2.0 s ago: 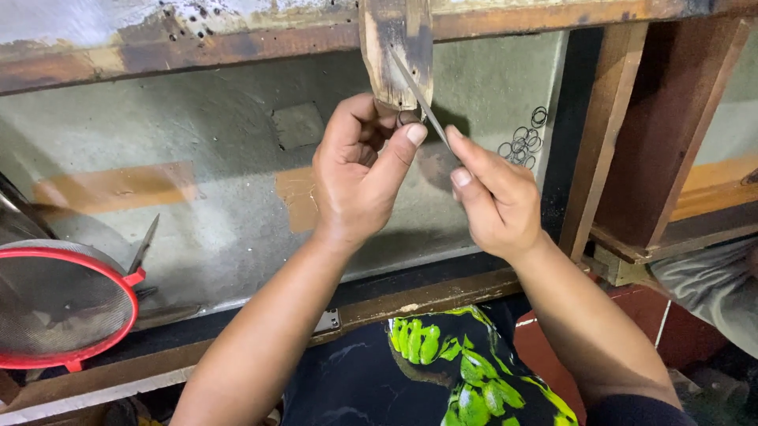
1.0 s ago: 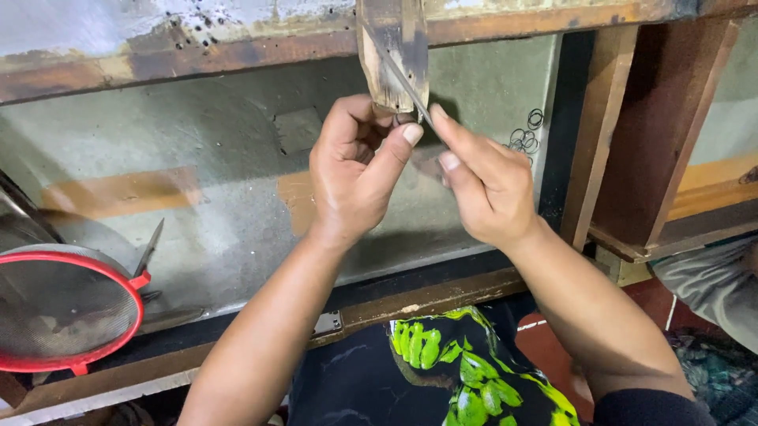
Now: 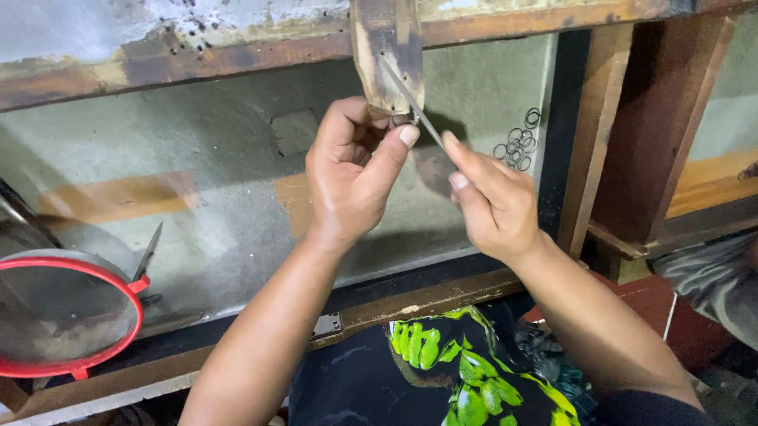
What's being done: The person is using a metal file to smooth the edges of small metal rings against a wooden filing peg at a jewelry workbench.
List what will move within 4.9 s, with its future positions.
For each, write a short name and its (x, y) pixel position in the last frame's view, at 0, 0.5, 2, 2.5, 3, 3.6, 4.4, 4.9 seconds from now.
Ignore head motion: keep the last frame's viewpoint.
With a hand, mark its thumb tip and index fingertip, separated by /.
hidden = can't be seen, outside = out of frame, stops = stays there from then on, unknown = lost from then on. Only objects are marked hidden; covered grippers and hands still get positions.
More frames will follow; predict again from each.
metal hand file: (426, 122) (447, 112) (493, 107) (532, 192) (523, 214) (511, 229) (455, 165) (450, 158)
small dark metal ring: (403, 121) (406, 122) (457, 181) (494, 240) (492, 234) (481, 242) (422, 159) (415, 136)
left hand: (406, 128)/(387, 119) (403, 128)/(386, 122) (462, 188)/(452, 160) (487, 251)/(501, 221) (490, 239)/(499, 217) (484, 245)/(491, 227) (421, 160)/(439, 174) (409, 137)/(408, 150)
right hand: (458, 174)/(447, 141) (471, 167)/(464, 124) (492, 177)/(486, 136) (513, 229)/(506, 222) (515, 235)/(509, 229) (495, 253)/(494, 243) (480, 211)/(468, 195) (475, 207)/(467, 181)

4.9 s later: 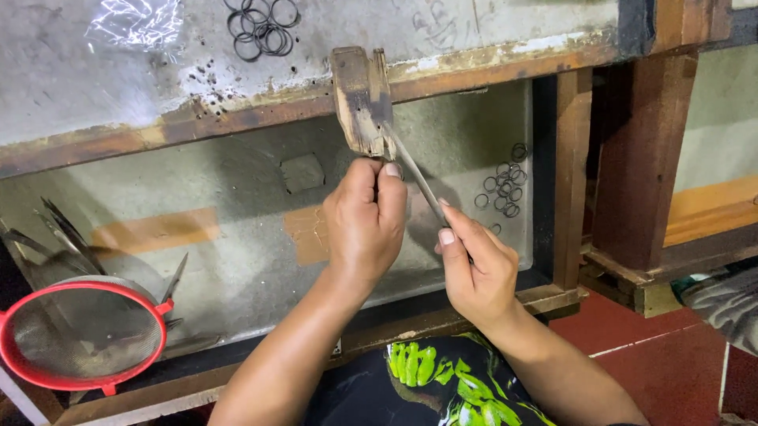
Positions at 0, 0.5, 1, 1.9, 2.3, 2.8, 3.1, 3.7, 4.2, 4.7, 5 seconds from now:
metal hand file: (424, 187) (435, 203) (420, 168) (423, 182) (400, 130) (388, 126) (411, 167) (390, 144) (406, 153) (385, 127) (414, 156)
right hand: (449, 230)/(440, 206) (461, 238)/(451, 222) (450, 213)/(441, 194) (453, 220)/(443, 206) (436, 185)/(423, 167) (427, 173)/(411, 155) (443, 206)/(429, 192) (428, 189)/(412, 168) (438, 200)/(427, 179) (423, 177)/(410, 155) (448, 209)/(434, 186)

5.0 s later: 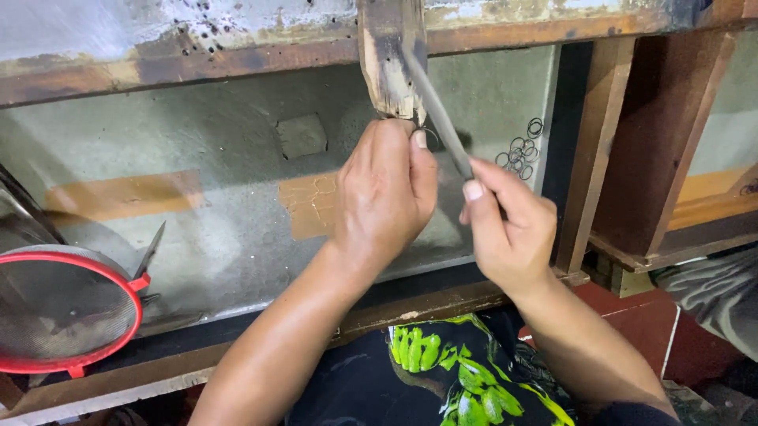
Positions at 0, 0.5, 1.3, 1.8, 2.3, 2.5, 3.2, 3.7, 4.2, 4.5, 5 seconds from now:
metal hand file: (442, 123) (420, 89) (424, 109) (452, 130) (449, 159) (447, 153) (434, 134) (430, 128) (420, 114) (476, 69) (530, 231)
small dark metal ring: (425, 138) (424, 137) (424, 135) (415, 136) (409, 128) (410, 128) (410, 130) (410, 129) (410, 130) (417, 153) (475, 282)
left hand: (416, 138)/(414, 138) (416, 136)/(414, 136) (418, 137)/(416, 137) (406, 128)/(416, 148) (416, 129)/(420, 144) (415, 129)/(415, 145) (413, 132)/(411, 153) (412, 128)/(409, 156) (413, 129)/(408, 155) (415, 149)/(426, 159) (464, 290)/(462, 266)
right hand: (475, 186)/(461, 159) (458, 152)/(445, 122) (456, 166)/(443, 143) (479, 189)/(471, 160) (476, 196)/(466, 175) (475, 192)/(464, 172) (468, 173)/(459, 153) (461, 167)/(453, 149) (456, 161)/(448, 141) (481, 146)/(470, 129) (488, 290)/(494, 273)

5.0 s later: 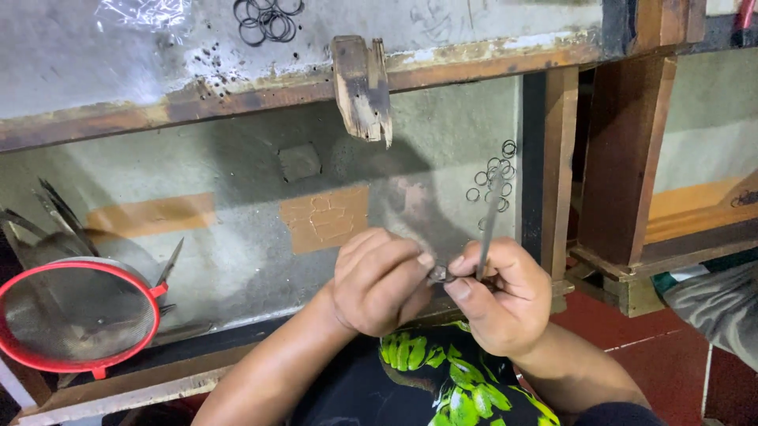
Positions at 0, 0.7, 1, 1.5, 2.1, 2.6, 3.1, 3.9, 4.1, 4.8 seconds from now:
metal hand file: (489, 230) (498, 212) (500, 211) (524, 241) (465, 226) (429, 164) (409, 143) (384, 134) (418, 169) (467, 227)
small dark metal ring: (441, 275) (462, 286) (473, 285) (476, 305) (433, 240) (390, 159) (390, 154) (391, 157) (391, 158) (433, 261)
left hand: (428, 279)/(426, 258) (460, 308)/(457, 291) (463, 302)/(473, 282) (475, 322)/(468, 309) (429, 241)/(432, 226) (386, 155)/(398, 167) (388, 153)/(392, 167) (386, 152)/(394, 164) (385, 154)/(393, 164) (425, 257)/(427, 248)
right hand: (455, 283)/(461, 269) (473, 277)/(468, 269) (481, 273)/(470, 265) (492, 300)/(475, 286) (449, 256)/(451, 240) (454, 203)/(445, 172) (441, 185)/(430, 155) (423, 177)/(406, 149) (451, 208)/(437, 183) (447, 259)/(441, 244)

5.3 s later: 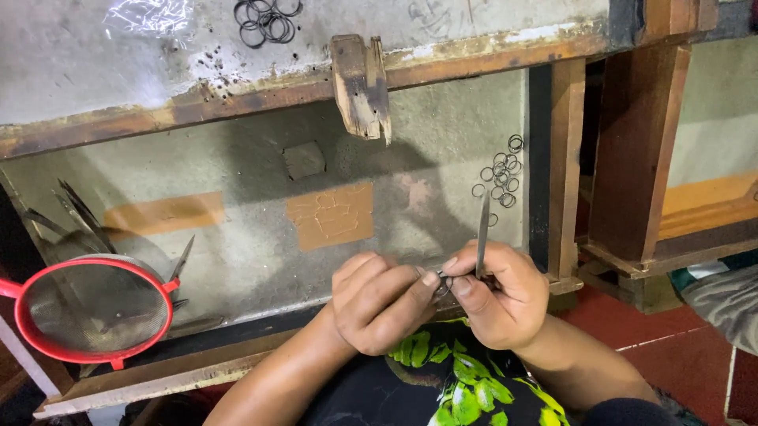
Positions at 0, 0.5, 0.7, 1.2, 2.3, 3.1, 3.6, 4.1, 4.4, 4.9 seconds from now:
metal hand file: (483, 237) (481, 229) (482, 224) (469, 200) (450, 191) (455, 211) (455, 218) (431, 229) (530, 179) (478, 203)
small dark metal ring: (442, 280) (449, 282) (450, 283) (458, 276) (442, 253) (436, 261) (438, 260) (425, 249) hidden hidden
left hand: (435, 299)/(428, 280) (446, 296)/(438, 285) (448, 300)/(440, 288) (458, 292)/(453, 285) (448, 264)/(432, 245) (431, 263)/(425, 246) (430, 259)/(434, 242) (410, 226)/(423, 230) (383, 207)/(389, 203) (392, 201)/(384, 185)
right hand: (462, 282)/(452, 269) (465, 276)/(454, 267) (464, 275)/(455, 267) (464, 260)/(453, 256) (454, 251)/(442, 244) (447, 260)/(440, 253) (448, 260)/(441, 257) (439, 257)/(434, 256) (523, 213)/(522, 205) (484, 237)/(481, 227)

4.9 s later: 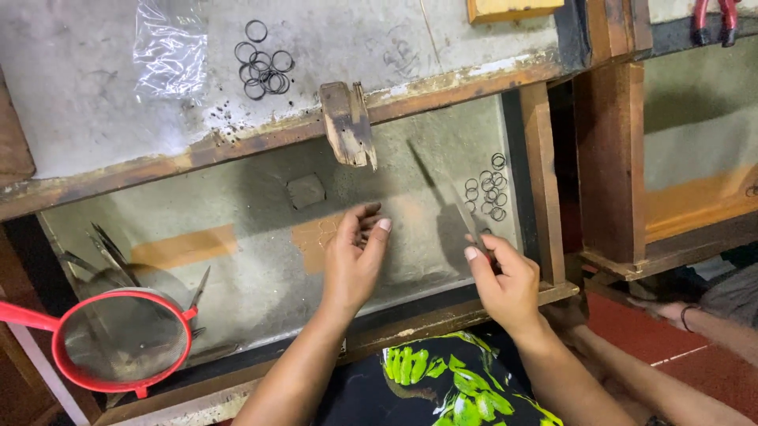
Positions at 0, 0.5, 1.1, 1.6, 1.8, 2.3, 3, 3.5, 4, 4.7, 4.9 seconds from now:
metal hand file: (465, 218) (465, 217) (469, 212) (480, 226) (480, 245) (438, 269) (415, 321) (417, 332) (419, 223) (420, 197) (422, 199)
small dark metal ring: hidden hidden hidden (345, 178) (432, 275) (428, 307) (414, 313) (416, 316) (421, 286) (382, 175) (377, 173)
left hand: (384, 222)/(376, 208) (372, 227)/(351, 201) (271, 79)/(267, 61) (345, 188)/(345, 178) (425, 282)/(424, 268) (411, 315)/(422, 306) (403, 326)/(406, 331) (400, 319)/(404, 326) (420, 291)/(425, 272) (382, 174)/(386, 178) (378, 173)/(382, 177)
right hand: (474, 249)/(470, 240) (474, 249)/(469, 244) (476, 248)/(471, 235) (474, 260)/(471, 242) (449, 290)/(458, 274) (443, 309)/(443, 299) (438, 330)/(436, 312) (435, 327)/(431, 316) (430, 278)/(428, 279) (445, 233)/(436, 210) (449, 233)/(438, 210)

